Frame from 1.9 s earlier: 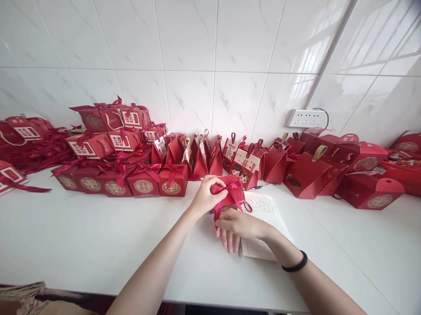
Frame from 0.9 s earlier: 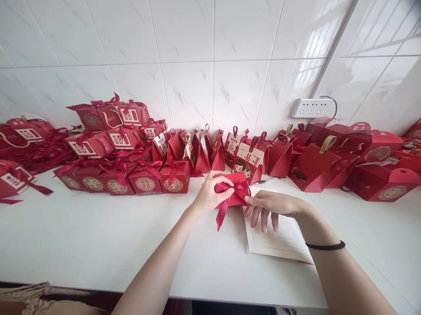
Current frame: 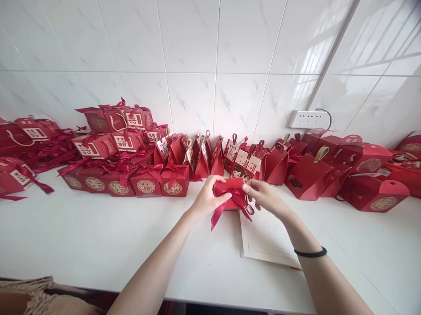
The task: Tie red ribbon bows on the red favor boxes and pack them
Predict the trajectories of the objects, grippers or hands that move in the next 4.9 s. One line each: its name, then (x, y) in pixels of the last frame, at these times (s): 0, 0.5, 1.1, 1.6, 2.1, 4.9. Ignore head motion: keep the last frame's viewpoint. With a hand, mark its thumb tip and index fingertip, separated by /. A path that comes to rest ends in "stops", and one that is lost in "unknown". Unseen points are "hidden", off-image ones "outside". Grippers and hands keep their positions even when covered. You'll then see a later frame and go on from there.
left hand: (229, 194)/(225, 184) (223, 184)/(216, 186) (215, 181)/(214, 187) (214, 183)/(213, 189) (210, 181)/(210, 187) unknown
right hand: (240, 183)/(249, 193) (233, 187)/(244, 193) (233, 186)/(243, 191) (237, 184)/(246, 190) (242, 180)/(242, 183) unknown

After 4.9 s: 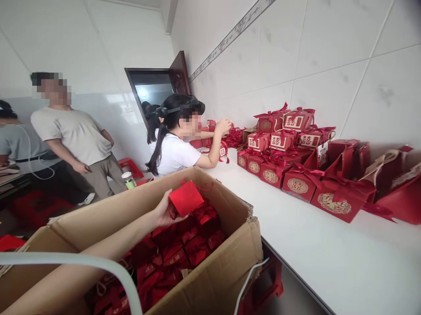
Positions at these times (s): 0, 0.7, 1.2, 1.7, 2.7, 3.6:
red favor box with ribbon bow: (186, 199) (183, 237) hidden hidden hidden hidden
left hand: (177, 189)/(185, 196) (182, 251)/(175, 230) unknown

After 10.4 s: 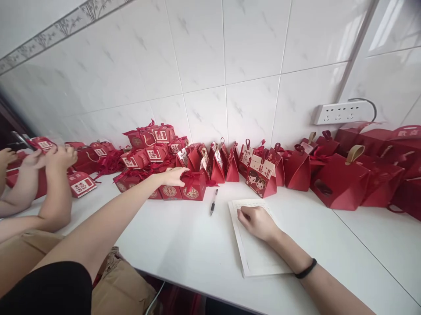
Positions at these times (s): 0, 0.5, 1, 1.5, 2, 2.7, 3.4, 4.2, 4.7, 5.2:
red favor box with gold emblem and bow: (193, 186) (196, 176) (266, 184) (244, 195) (242, 192) (245, 193) (241, 197) stops
left hand: (184, 184)/(189, 169) (191, 185)/(204, 159) (259, 195)/(266, 167) (238, 206)/(241, 174) (230, 185)/(228, 191) (239, 193)/(230, 182) (235, 188)/(234, 184) (231, 197)/(235, 188) (237, 196)/(240, 203) (235, 191)/(237, 197)
right hand: (240, 211)/(249, 220) (239, 208)/(249, 218) (270, 184)/(270, 176) (244, 209)/(252, 176) (247, 206)/(253, 176) (250, 208)/(248, 179) (249, 194)/(256, 199) (254, 187)/(257, 197) stops

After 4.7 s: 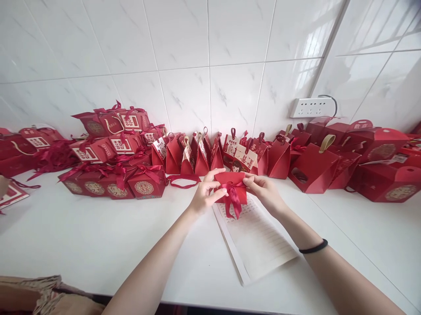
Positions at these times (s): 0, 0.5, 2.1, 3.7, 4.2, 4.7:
left hand: (226, 188)/(228, 196) (223, 183)/(225, 190) (225, 188)/(219, 199) (215, 178)/(209, 191) (216, 181)/(212, 188) (214, 177)/(213, 184)

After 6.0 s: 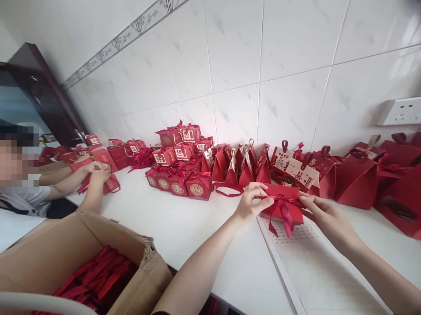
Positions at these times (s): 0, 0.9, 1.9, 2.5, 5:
red favor box with gold emblem and bow: (283, 204) (283, 201) (284, 198) (295, 188) hidden
left hand: (275, 200)/(270, 205) (271, 192)/(265, 194) (264, 190)/(261, 189) (284, 202)/(273, 166) unknown
right hand: (301, 196)/(300, 207) (300, 195)/(306, 208) (285, 217)/(301, 178) (296, 209)/(323, 170) (285, 224)/(285, 226)

